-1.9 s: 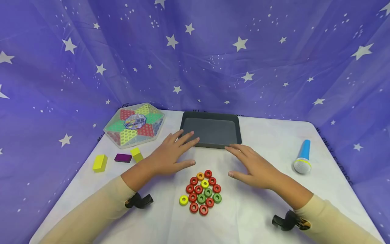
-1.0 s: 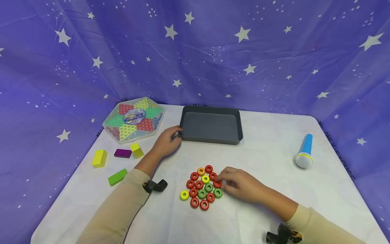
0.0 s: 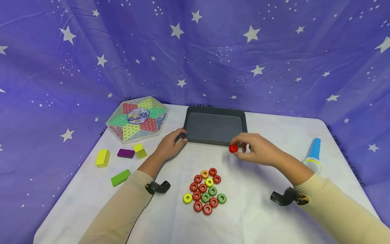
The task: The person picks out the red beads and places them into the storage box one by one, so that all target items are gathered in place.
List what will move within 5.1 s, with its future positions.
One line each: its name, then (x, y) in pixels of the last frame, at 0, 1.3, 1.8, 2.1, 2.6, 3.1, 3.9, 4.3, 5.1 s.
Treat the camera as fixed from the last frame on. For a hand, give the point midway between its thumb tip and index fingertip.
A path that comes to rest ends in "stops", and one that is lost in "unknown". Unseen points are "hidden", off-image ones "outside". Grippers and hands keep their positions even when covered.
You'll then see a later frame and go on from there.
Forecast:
red ring bead: (233, 148) (233, 119) stops
red ring bead: (217, 179) (217, 179) (217, 179) (217, 179) (217, 179) (216, 178) (220, 169) (222, 157) (225, 123)
right hand: (236, 152) (235, 120) (229, 110) (223, 118) (217, 167) (216, 183) (220, 173) (222, 161) (226, 126)

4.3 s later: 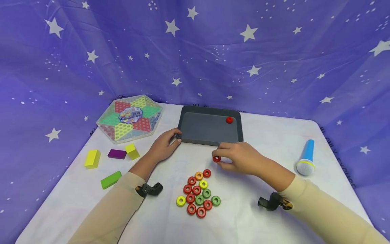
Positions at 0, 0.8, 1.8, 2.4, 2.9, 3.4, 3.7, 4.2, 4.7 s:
red ring bead: (217, 159) (220, 124) (222, 118) stops
red ring bead: (207, 174) (207, 174) (207, 174) (207, 174) (207, 174) (207, 174) (208, 172) (209, 170) (212, 149)
right hand: (217, 163) (221, 126) (223, 120) (222, 118) (216, 134) (208, 171) (207, 176) (209, 174) (213, 153)

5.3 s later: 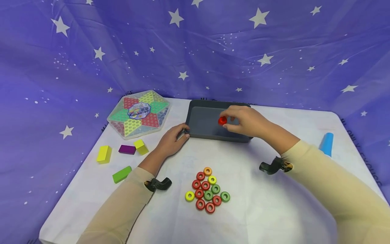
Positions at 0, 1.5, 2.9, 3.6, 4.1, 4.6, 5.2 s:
red ring bead: (222, 121) (227, 113) stops
red ring bead: (217, 201) (217, 201) (216, 200) (216, 203) (223, 159) (224, 112) (220, 113)
right hand: (224, 123) (227, 113) (214, 205) (215, 209) (223, 164) (226, 115) (222, 114)

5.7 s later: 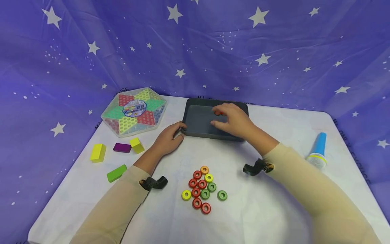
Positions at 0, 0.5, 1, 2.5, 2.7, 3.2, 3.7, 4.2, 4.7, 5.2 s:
red ring bead: (206, 208) (206, 208) (206, 209) (210, 116) (210, 112) stops
right hand: (213, 119) (204, 204) (205, 216) (210, 119) (211, 113) (212, 111) (212, 111) (201, 151) (194, 210) (197, 211)

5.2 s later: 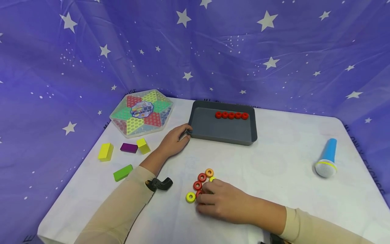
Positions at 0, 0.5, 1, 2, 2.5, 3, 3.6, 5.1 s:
red ring bead: (201, 207) (203, 208) (210, 156) (213, 113) stops
red ring bead: (202, 178) (202, 178) (202, 178) (202, 178) (202, 178) (202, 178) (202, 178) (207, 115)
right hand: (201, 213) (203, 219) (210, 160) (212, 114) (213, 114) (201, 174) (202, 183) (208, 116)

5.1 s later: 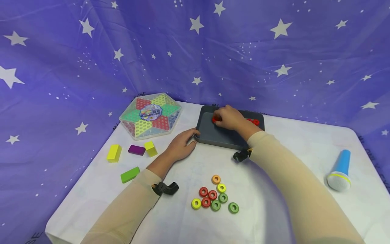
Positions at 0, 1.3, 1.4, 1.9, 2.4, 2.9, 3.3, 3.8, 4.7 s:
red ring bead: (213, 195) (214, 195) (214, 196) (214, 180) (216, 127) (210, 115) (208, 118) stops
right hand: (216, 121) (215, 199) (215, 200) (214, 183) (215, 129) (211, 116) (208, 119) (209, 119) (203, 194)

